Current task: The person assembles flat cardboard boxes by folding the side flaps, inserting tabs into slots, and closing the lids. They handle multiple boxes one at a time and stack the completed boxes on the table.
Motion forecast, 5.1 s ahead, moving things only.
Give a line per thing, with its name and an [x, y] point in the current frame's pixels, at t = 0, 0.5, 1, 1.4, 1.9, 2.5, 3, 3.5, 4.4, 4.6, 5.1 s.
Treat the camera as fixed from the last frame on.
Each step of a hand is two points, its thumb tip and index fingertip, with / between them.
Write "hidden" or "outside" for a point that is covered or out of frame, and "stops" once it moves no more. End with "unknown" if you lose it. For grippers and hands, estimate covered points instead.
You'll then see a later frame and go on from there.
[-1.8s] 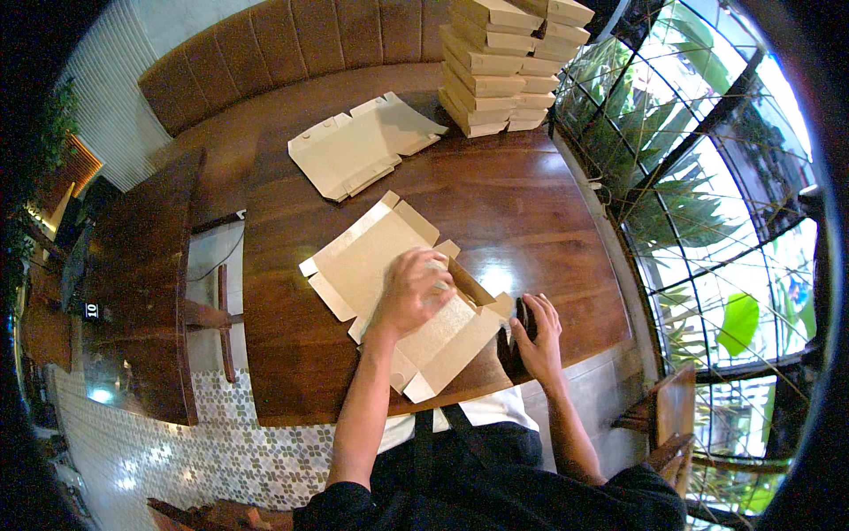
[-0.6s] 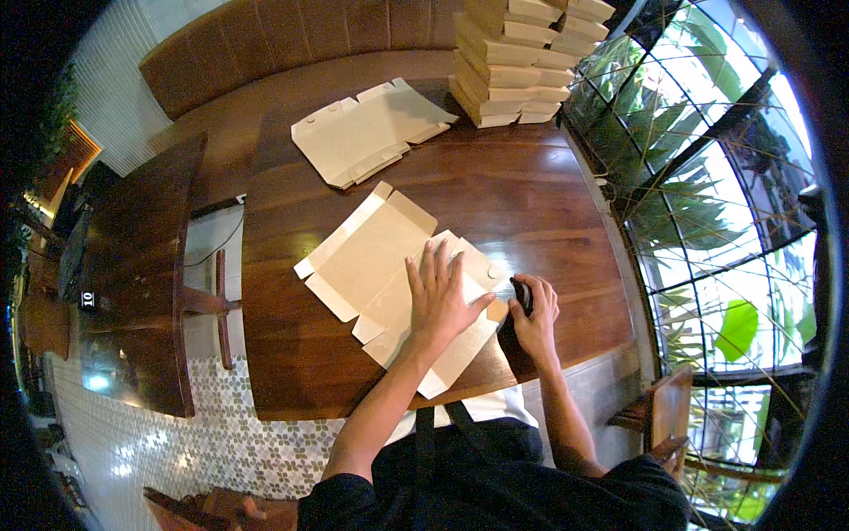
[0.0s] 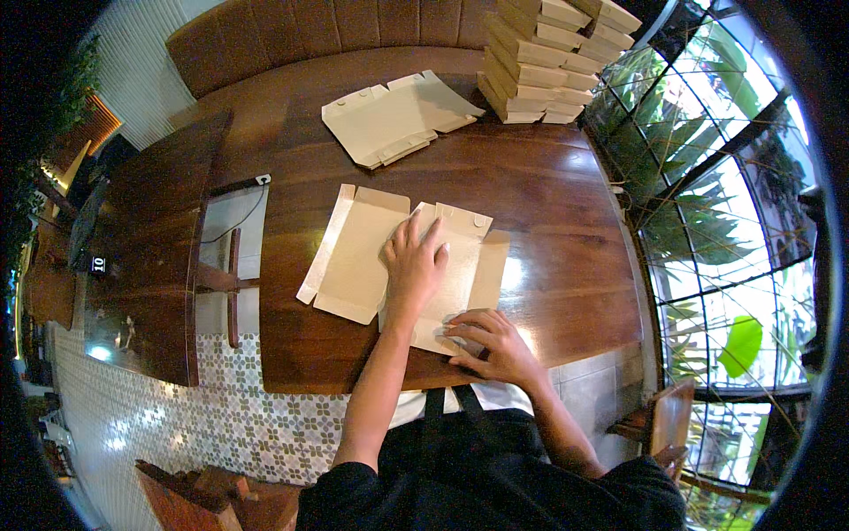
brown cardboard clamshell box: [405, 269] [403, 268] [403, 269] [403, 270] [403, 266] [389, 249] [388, 254] [380, 260] [377, 263] [377, 256] [385, 250]
left hand: [445, 249]/[438, 218] [441, 250]/[435, 219] [441, 249]/[432, 217] [439, 245]/[428, 216] [430, 301]/[419, 254] [409, 293]/[375, 249] [409, 296]/[378, 253] [371, 331]/[369, 298] [386, 307]/[352, 264] [390, 304]/[355, 261] [361, 310]/[346, 286]
right hand: [455, 361]/[448, 333] [482, 333]/[480, 313] [467, 329]/[490, 281] [472, 322]/[500, 268] [460, 350]/[469, 307] [434, 299]/[451, 264] [434, 299]/[449, 257] [436, 325]/[437, 317] [439, 333]/[438, 326] [439, 329]/[438, 311] [467, 300]/[462, 292]

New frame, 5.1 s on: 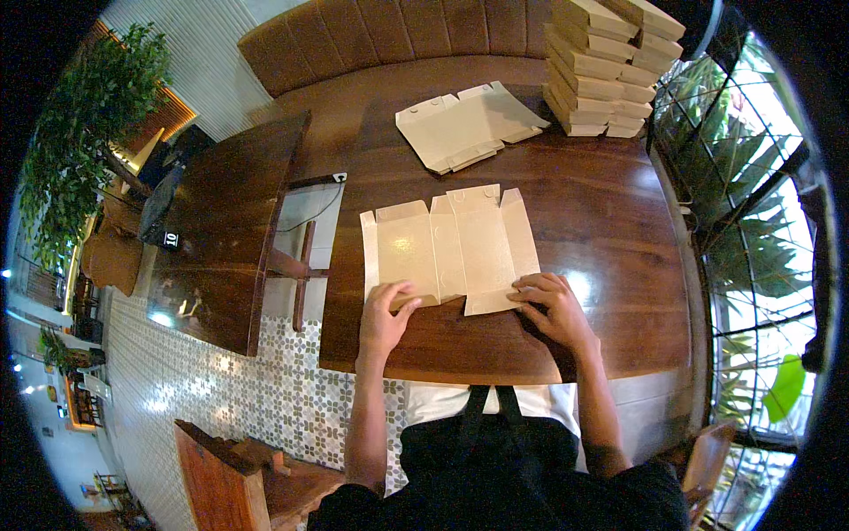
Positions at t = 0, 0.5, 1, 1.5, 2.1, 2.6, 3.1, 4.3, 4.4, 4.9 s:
brown cardboard clamshell box: [448, 251] [447, 250] [447, 255] [464, 283] [491, 275] [492, 281] [488, 297] [505, 317] stops
left hand: [421, 305]/[410, 281] [421, 302]/[375, 263] [398, 309]/[352, 254] [402, 298]/[380, 264] [429, 292]/[416, 250] [461, 349]/[416, 308] [459, 300]/[448, 266] [533, 248]/[530, 240] [535, 252]/[531, 245] [537, 255]/[530, 247]
right hand: [521, 305]/[517, 296] [425, 301]/[435, 242] [428, 304]/[426, 245] [431, 323]/[447, 282] [459, 318]/[480, 275] [512, 300]/[529, 267] [518, 311]/[504, 269] [550, 244]/[546, 246] [550, 247]/[546, 248] [549, 251]/[545, 253]

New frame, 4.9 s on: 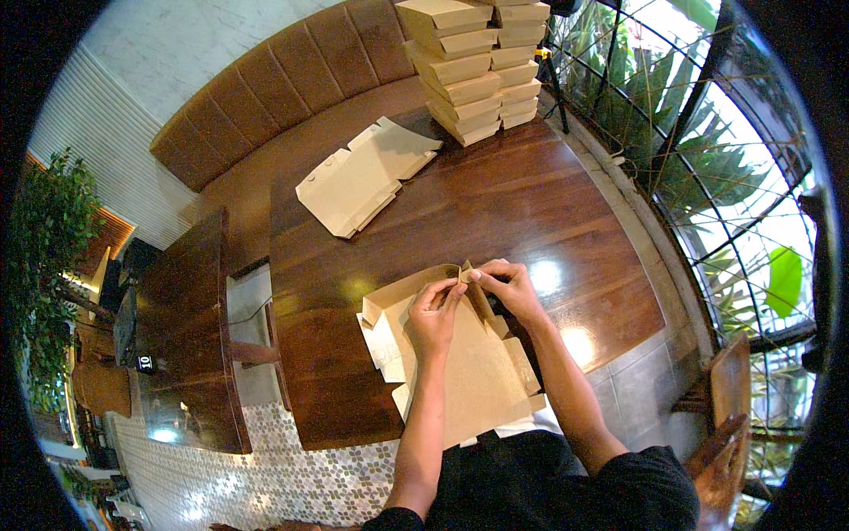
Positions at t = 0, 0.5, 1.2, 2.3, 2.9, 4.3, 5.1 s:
left hand: [462, 286]/[455, 279] [469, 288]/[457, 280] [471, 288]/[468, 271] [368, 306]/[358, 299] [373, 316]/[364, 306] [392, 323]/[377, 306] [386, 320]/[382, 305]
right hand: [473, 276]/[473, 278] [474, 278]/[473, 280] [474, 278]/[477, 279] [475, 268]/[481, 264] [369, 309]/[377, 302] [398, 319]/[399, 310] [399, 313]/[402, 314]

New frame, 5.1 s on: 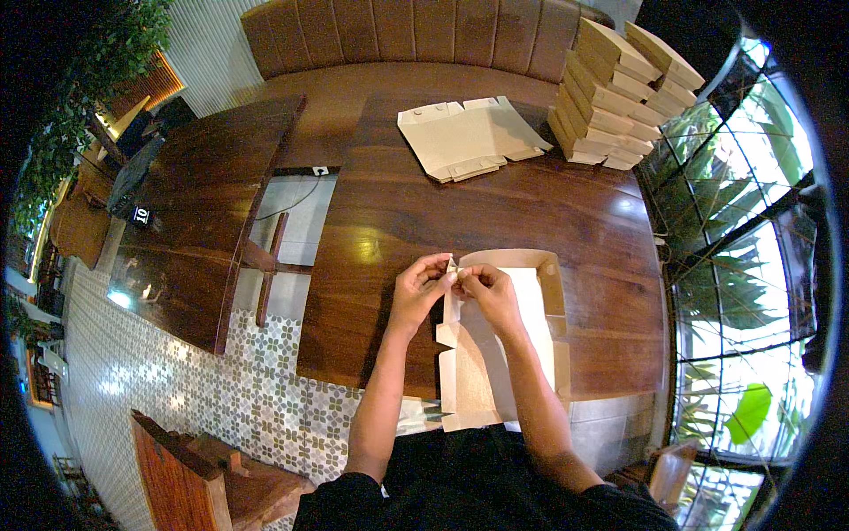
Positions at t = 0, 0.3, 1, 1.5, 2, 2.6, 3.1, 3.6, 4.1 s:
brown cardboard clamshell box: [504, 337] [488, 340] [484, 326] [482, 316] [471, 296] [464, 296] [474, 298] [469, 302] [465, 309]
left hand: [452, 274]/[449, 259] [447, 274]/[443, 256] [420, 293]/[408, 284] [509, 437]/[523, 395] [435, 273]/[427, 259] [518, 210]/[511, 221] [524, 244]/[523, 232] [523, 251]/[527, 232] [512, 241]/[509, 234]
right hand: [462, 273]/[461, 276] [456, 271]/[457, 274] [563, 316]/[569, 308] [537, 260]/[538, 244] [555, 298]/[558, 288] [518, 249]/[521, 246] [529, 248]/[523, 245] [523, 250]/[516, 248] [516, 252]/[512, 252]

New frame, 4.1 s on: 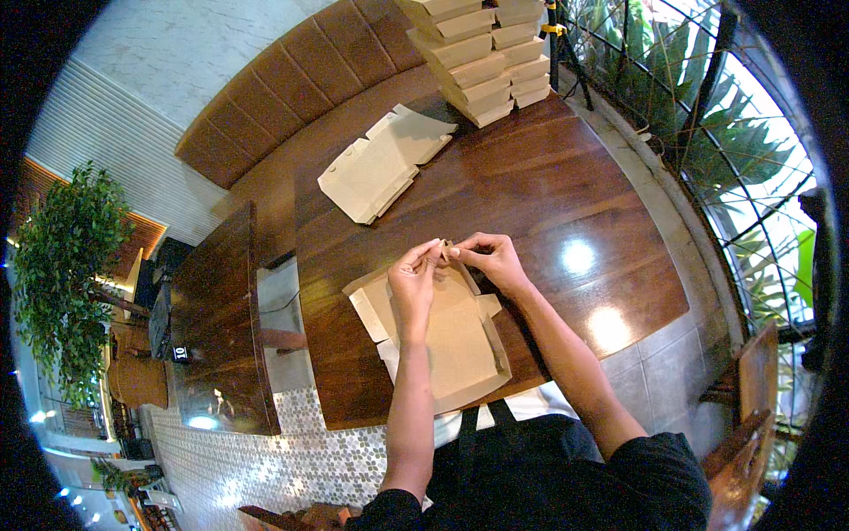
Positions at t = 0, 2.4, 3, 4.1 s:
brown cardboard clamshell box: [430, 328] [437, 313] [446, 325] [440, 298]
left hand: [441, 248]/[439, 241] [377, 269]/[384, 261] [386, 268]/[391, 265] [377, 273]/[383, 277]
right hand: [454, 254]/[455, 253] [386, 263]/[383, 252] [398, 269]/[399, 257] [389, 268]/[388, 262]

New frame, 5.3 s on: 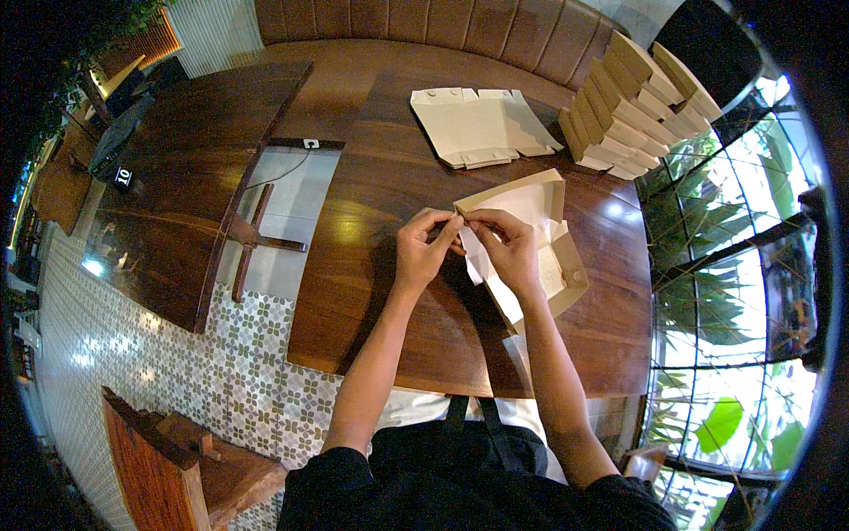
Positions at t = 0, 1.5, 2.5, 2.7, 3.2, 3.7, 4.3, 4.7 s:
brown cardboard clamshell box: [524, 250] [516, 250] [513, 237] [515, 234] [512, 225] [496, 247] [495, 282] [495, 281]
left hand: [459, 221]/[460, 220] [451, 216]/[447, 203] [462, 278]/[470, 270] [477, 269]/[478, 254] [464, 235]/[458, 246] [402, 210]/[406, 227] [448, 256]/[438, 233] [442, 274]/[434, 267]
right hand: [472, 224]/[469, 215] [464, 218]/[457, 215] [500, 283]/[502, 281] [503, 271]/[505, 272] [493, 265]/[495, 263] [534, 298]/[527, 297] [570, 280]/[569, 263] [459, 260]/[453, 242]

